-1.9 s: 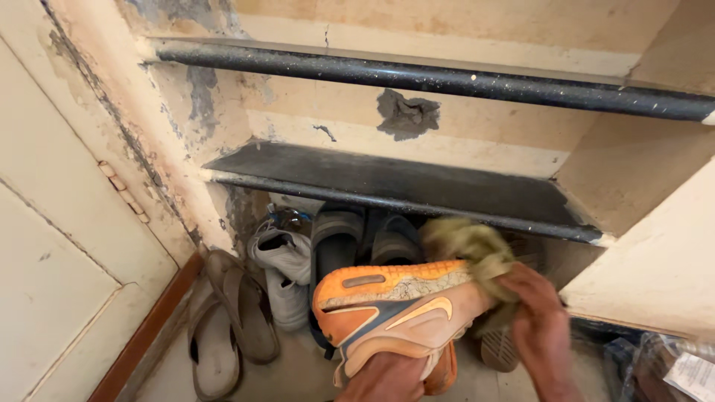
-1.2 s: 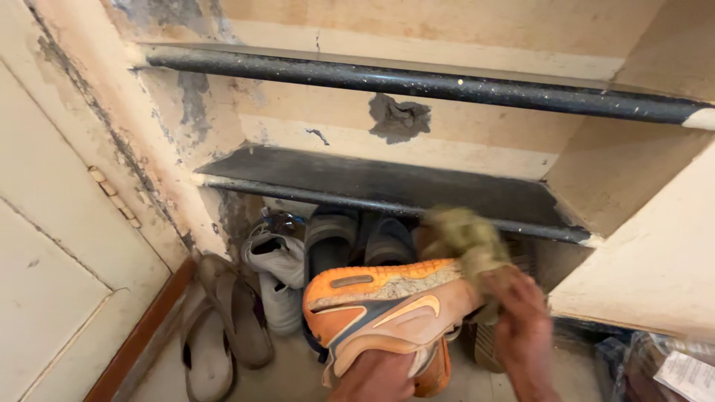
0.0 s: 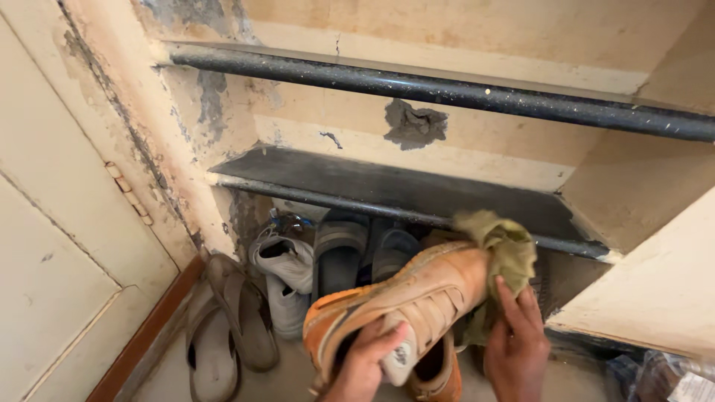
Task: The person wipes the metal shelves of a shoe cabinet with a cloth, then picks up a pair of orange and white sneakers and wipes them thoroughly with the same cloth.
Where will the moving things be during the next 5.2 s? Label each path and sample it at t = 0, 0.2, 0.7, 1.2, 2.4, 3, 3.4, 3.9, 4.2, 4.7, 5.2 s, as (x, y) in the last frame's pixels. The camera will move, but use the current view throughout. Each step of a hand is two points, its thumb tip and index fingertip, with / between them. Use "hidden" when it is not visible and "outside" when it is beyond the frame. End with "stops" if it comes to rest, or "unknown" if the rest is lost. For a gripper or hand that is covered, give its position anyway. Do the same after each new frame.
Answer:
orange and white sneaker: (400, 310) (401, 310) (418, 317) (419, 323) (414, 307) (417, 312) (421, 309) (416, 316) (409, 302) (399, 316) (397, 324)
olive green cloth: (503, 257) (507, 272) (509, 260) (486, 274) (484, 271) (492, 274) (417, 312) (466, 282) (420, 316) (456, 300) (415, 301)
left hand: (398, 324)/(408, 295) (416, 327)/(427, 299) (411, 307)/(426, 287) (420, 296)/(385, 275) (401, 290)/(385, 286) (401, 297)/(392, 291) (381, 291)/(380, 292) (403, 307)/(384, 316) (382, 297)/(362, 321) (388, 301)/(365, 327) (392, 316)/(347, 326)
right hand: (503, 313)/(498, 279) (467, 328)/(474, 298) (492, 329)/(488, 287) (466, 335)/(470, 296) (489, 293)/(479, 257) (496, 307)/(490, 270) (392, 357)/(385, 326) (467, 323)/(460, 296) (398, 372)/(390, 347) (425, 360)/(417, 332) (441, 347)/(416, 330)

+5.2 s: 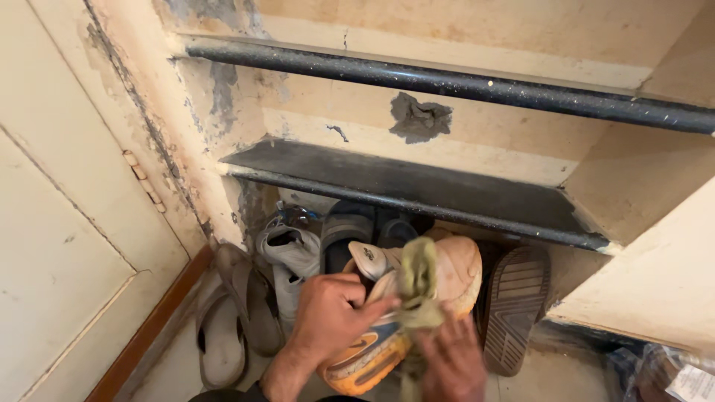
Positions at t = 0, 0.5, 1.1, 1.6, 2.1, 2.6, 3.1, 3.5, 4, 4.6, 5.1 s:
orange and white sneaker: (400, 313) (392, 314) (377, 303) (378, 306) (390, 285) (385, 288) (392, 303) (389, 313) (409, 312) (391, 306) (400, 304)
olive green cloth: (418, 293) (491, 297) (466, 281) (457, 276) (536, 281) (493, 287) (433, 279) (458, 281) (328, 289) (405, 255) (408, 294)
left hand: (395, 305)/(351, 314) (381, 287)/(347, 295) (364, 269)/(334, 282) (377, 284)/(348, 289) (400, 304)/(398, 293) (391, 285)/(381, 280) (392, 352)/(390, 338) (397, 392)/(407, 371) (400, 390)/(418, 360) (403, 362)/(410, 341) (403, 363)/(408, 336)
right hand: (442, 338)/(418, 321) (497, 300)/(504, 278) (402, 341)/(450, 285) (429, 329)/(450, 284) (483, 315)/(517, 284) (478, 320)/(507, 291) (450, 338)/(440, 295) (476, 311)/(470, 272) (345, 328)/(302, 296) (460, 299)/(427, 265) (412, 347)/(379, 316)

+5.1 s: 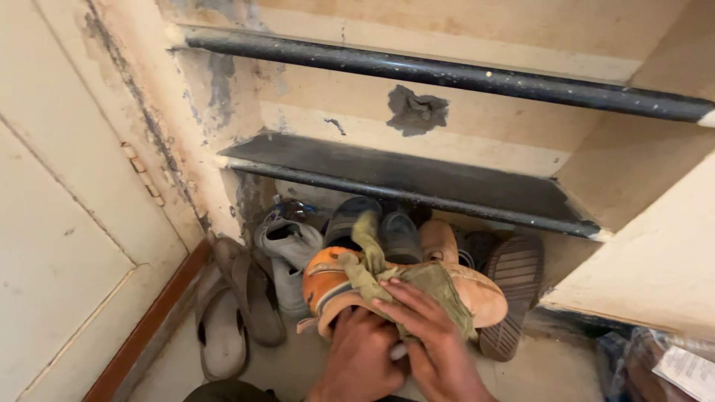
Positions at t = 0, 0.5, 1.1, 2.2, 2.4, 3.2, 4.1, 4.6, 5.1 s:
orange and white sneaker: (400, 295) (393, 287) (392, 288) (393, 287) (396, 286) (376, 286) (380, 286) (399, 305) (397, 307)
olive green cloth: (408, 285) (501, 277) (480, 263) (490, 290) (452, 318) (461, 252) (436, 320) (452, 281) (454, 289)
left hand: (404, 353)/(408, 326) (420, 309)/(404, 304) (431, 323)/(419, 305) (415, 295)/(400, 304) (411, 290)/(399, 291) (403, 287)/(393, 290) (400, 286)/(386, 285) (407, 303)/(394, 285) (398, 298)/(395, 288)
right hand: (412, 337)/(380, 307) (481, 319)/(484, 280) (488, 306)/(498, 261) (475, 313)/(484, 273) (428, 349)/(436, 296) (454, 284)/(447, 247) (407, 365)/(406, 322) (453, 316)/(454, 272) (463, 319)/(459, 275)

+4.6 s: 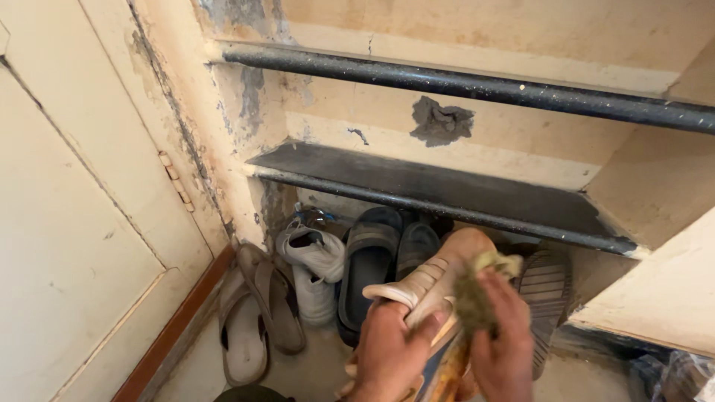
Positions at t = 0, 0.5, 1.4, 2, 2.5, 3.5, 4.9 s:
orange and white sneaker: (427, 313) (425, 315) (403, 303) (381, 310) (395, 300) (399, 324) (344, 279)
olive green cloth: (480, 290) (483, 298) (568, 349) (454, 340) (491, 344) (433, 293) (480, 349)
left hand: (436, 311)/(422, 293) (427, 306)/(422, 295) (391, 338)/(397, 333) (342, 272)/(303, 256) (354, 252)/(351, 236) (384, 267)/(383, 252) (270, 228)/(256, 219)
right hand: (481, 326)/(483, 281) (491, 330)/(488, 284) (607, 344)/(603, 326) (443, 362)/(455, 322) (492, 337)/(507, 305) (439, 312)/(429, 265) (480, 328)/(504, 274)

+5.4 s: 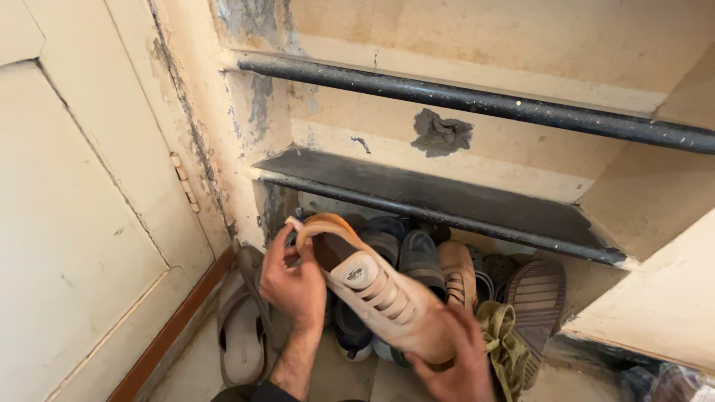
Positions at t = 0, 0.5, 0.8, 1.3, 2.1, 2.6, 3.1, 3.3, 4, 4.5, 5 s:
orange and white sneaker: (374, 293) (428, 282) (425, 282) (430, 291) (423, 299) (429, 291) (430, 292) (429, 297) (417, 311) (418, 307) (383, 325)
olive green cloth: (500, 344) (462, 350) (474, 344) (497, 306) (437, 262) (437, 289) (436, 293) (468, 299) (463, 307) (439, 312) (368, 382)
left hand: (307, 239)/(289, 223) (359, 273)/(361, 250) (389, 301)/(372, 286) (434, 303)/(416, 316) (432, 336)/(430, 321) (430, 342)/(433, 325) (423, 339)/(429, 321) (431, 340)/(436, 324) (418, 307)/(413, 296) (386, 291)/(376, 255) (376, 298)/(385, 288)
right hand: (407, 356)/(438, 305) (486, 336)/(500, 335) (516, 336)/(514, 333) (505, 308)/(520, 290) (443, 249)/(441, 231) (458, 280)/(448, 265) (448, 289)/(439, 271) (479, 275)/(479, 255) (467, 318)/(472, 293) (453, 339)/(435, 314) (403, 377)/(377, 346)

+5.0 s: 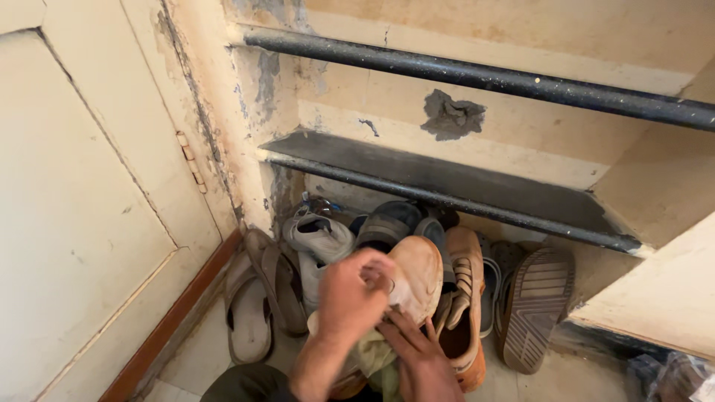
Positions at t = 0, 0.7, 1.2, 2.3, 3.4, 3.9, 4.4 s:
orange and white sneaker: (391, 307) (384, 310) (423, 287) (348, 292) (348, 289) stops
olive green cloth: (378, 355) (410, 330) (507, 318) (473, 277) (447, 257) (429, 282) (443, 283)
left hand: (385, 279)/(394, 270) (365, 300)/(374, 268) (404, 283)/(399, 264) (431, 293)/(415, 279) (414, 261)/(406, 257) (411, 246)/(405, 243) (409, 245)/(402, 241)
right hand: (409, 359)/(384, 327) (438, 338)/(416, 300) (536, 311)/(541, 290) (484, 274)/(500, 261) (458, 245)/(451, 243) (417, 307)/(424, 291) (449, 285)/(461, 267)

